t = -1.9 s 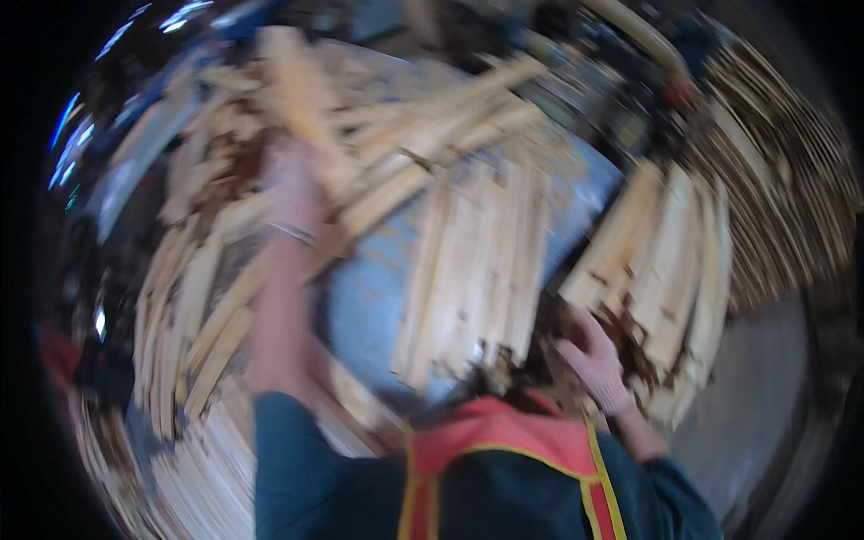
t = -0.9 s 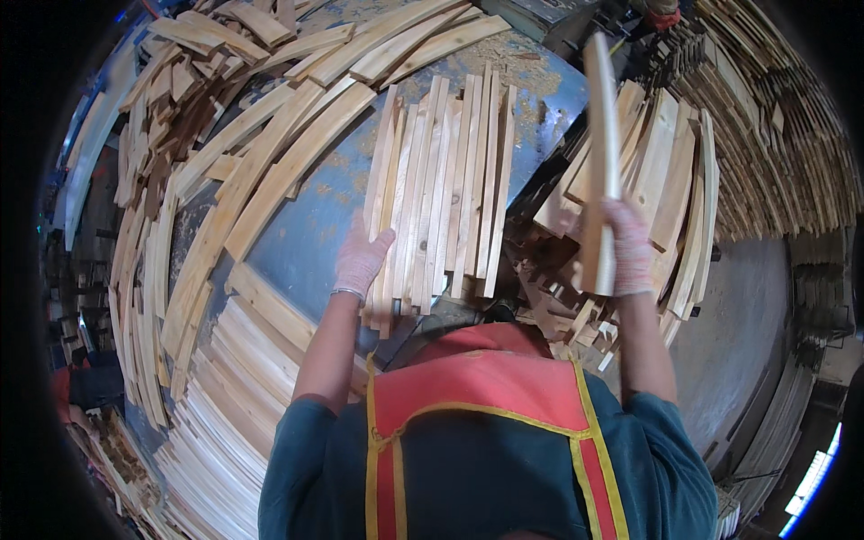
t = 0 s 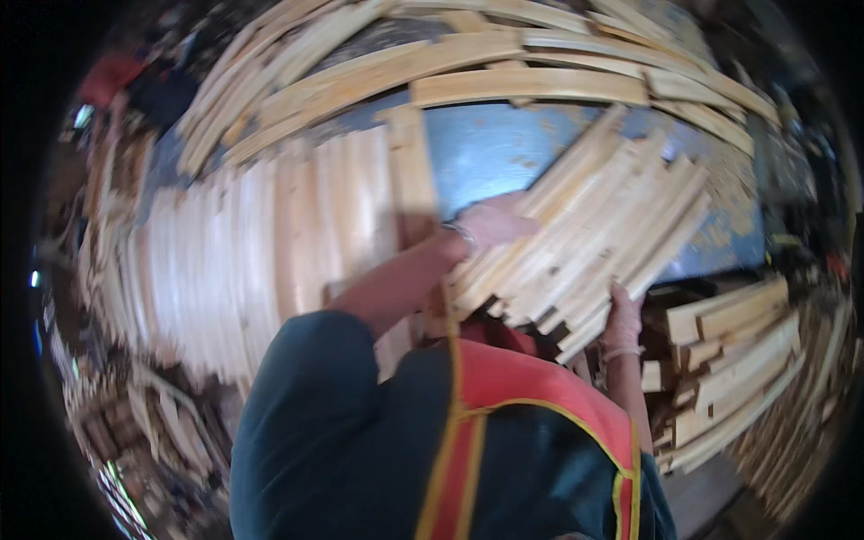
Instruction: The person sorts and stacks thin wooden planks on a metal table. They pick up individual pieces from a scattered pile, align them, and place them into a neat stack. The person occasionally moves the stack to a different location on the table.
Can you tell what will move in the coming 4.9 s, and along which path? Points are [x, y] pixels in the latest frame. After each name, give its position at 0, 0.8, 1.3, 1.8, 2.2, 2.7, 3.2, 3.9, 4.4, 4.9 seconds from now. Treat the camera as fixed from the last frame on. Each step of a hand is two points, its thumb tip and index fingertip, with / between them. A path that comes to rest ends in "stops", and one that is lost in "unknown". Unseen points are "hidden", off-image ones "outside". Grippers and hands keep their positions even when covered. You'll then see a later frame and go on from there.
row of thin wooden planks: [583, 236] [621, 218] [610, 210] [610, 210] [610, 210] [610, 210] [579, 220] [627, 225] [621, 220] [621, 220]
single pale wooden plank: [643, 274] [668, 280] [666, 295] [642, 249] [659, 259] [659, 259] [634, 256] hidden hidden hidden
pair of narrow wooden planks: hidden [758, 391] [758, 391] [752, 384] [756, 375] [735, 322] [643, 267] [666, 267] stops
left hand: [541, 228]/[518, 189] [592, 309]/[619, 277] [604, 332]/[627, 316] [608, 309]/[607, 296] [617, 295]/[640, 275] [620, 291]/[634, 267] [537, 186]/[519, 177] [611, 282]/[634, 243] [611, 325]/[618, 301] [613, 325]/[616, 303]
right hand: [616, 284]/[634, 269] [633, 301]/[653, 284] [749, 367]/[743, 383] [746, 363]/[748, 380] [749, 363]/[767, 365] [727, 308]/[755, 299] [634, 257]/[648, 256] [652, 248]/[674, 249] [731, 344]/[759, 357] [742, 346]/[745, 347]

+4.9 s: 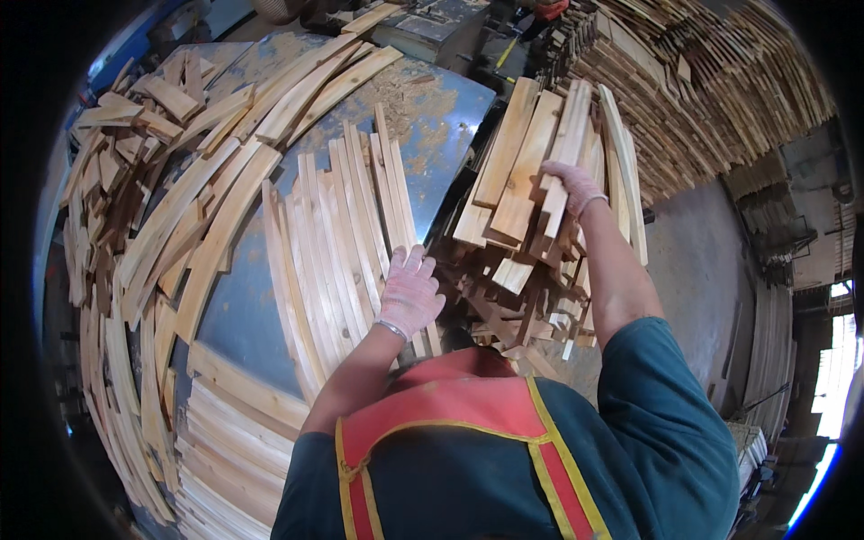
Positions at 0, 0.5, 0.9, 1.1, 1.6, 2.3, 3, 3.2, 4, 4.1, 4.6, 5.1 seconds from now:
row of thin wooden planks: [340, 250] [340, 250] [351, 271] [354, 270] [352, 265] [368, 238] [381, 234] [352, 240] [344, 269] [357, 278] [364, 275] [367, 274]
pair of narrow wooden planks: [404, 223] [404, 223] [399, 239] [392, 233] [385, 230] hidden hidden hidden hidden hidden hidden hidden
small bunch of wooden planks: [564, 165] [472, 200] [426, 238] [426, 237] [418, 236] [427, 226] [438, 206] [407, 217] hidden hidden hidden hidden
wide knotty wooden boards: [527, 165] [527, 165] [527, 165] [527, 165] [527, 165] [527, 165] [527, 165] [524, 147] [421, 177] [373, 214] [260, 369] [273, 322]
left hand: [439, 298]/[424, 284] [430, 294]/[405, 254] [287, 289]/[257, 284] [293, 295]/[277, 300] [298, 299]/[288, 297] [434, 268]/[409, 250] [457, 240]/[432, 209] [523, 205]/[502, 156] [409, 236]/[412, 197] [378, 275]/[363, 227] [278, 414]/[245, 384] [295, 359]/[263, 344]
right hand: [539, 167]/[547, 160] [466, 260]/[471, 227] [421, 260]/[428, 246] [425, 266]/[422, 250] [418, 260]/[430, 241] [439, 247]/[430, 252] [422, 253]/[419, 257] [399, 279]/[399, 267] [432, 255]/[426, 259] [434, 253]/[429, 257] [440, 247]/[431, 251] [442, 244]/[431, 251]

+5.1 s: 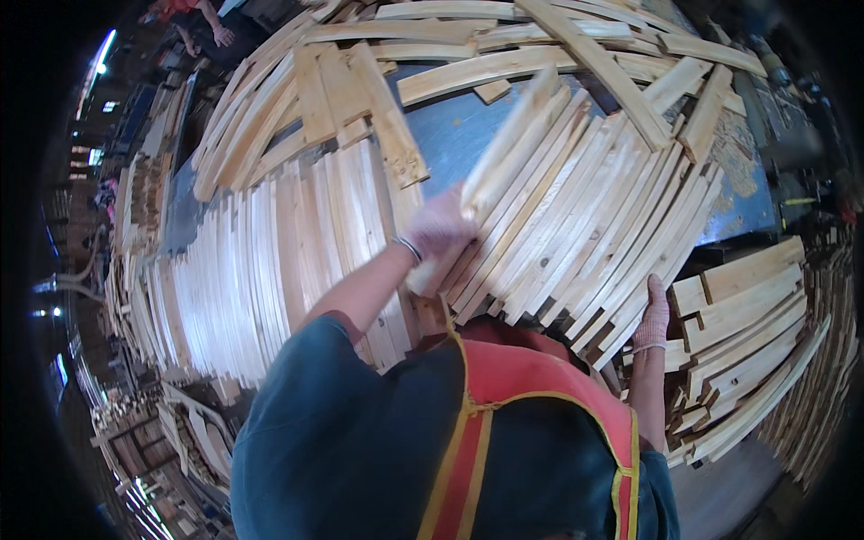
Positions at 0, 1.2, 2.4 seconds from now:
row of thin wooden planks: [587, 229] [588, 230] [572, 217]
wide knotty wooden boards: [493, 175] [515, 167] [480, 97]
left hand: [475, 219]/[461, 179] [520, 187]/[509, 175] [371, 159]/[378, 150]
right hand: [651, 277]/[637, 270] [665, 292]/[636, 283] [633, 313]/[620, 289]

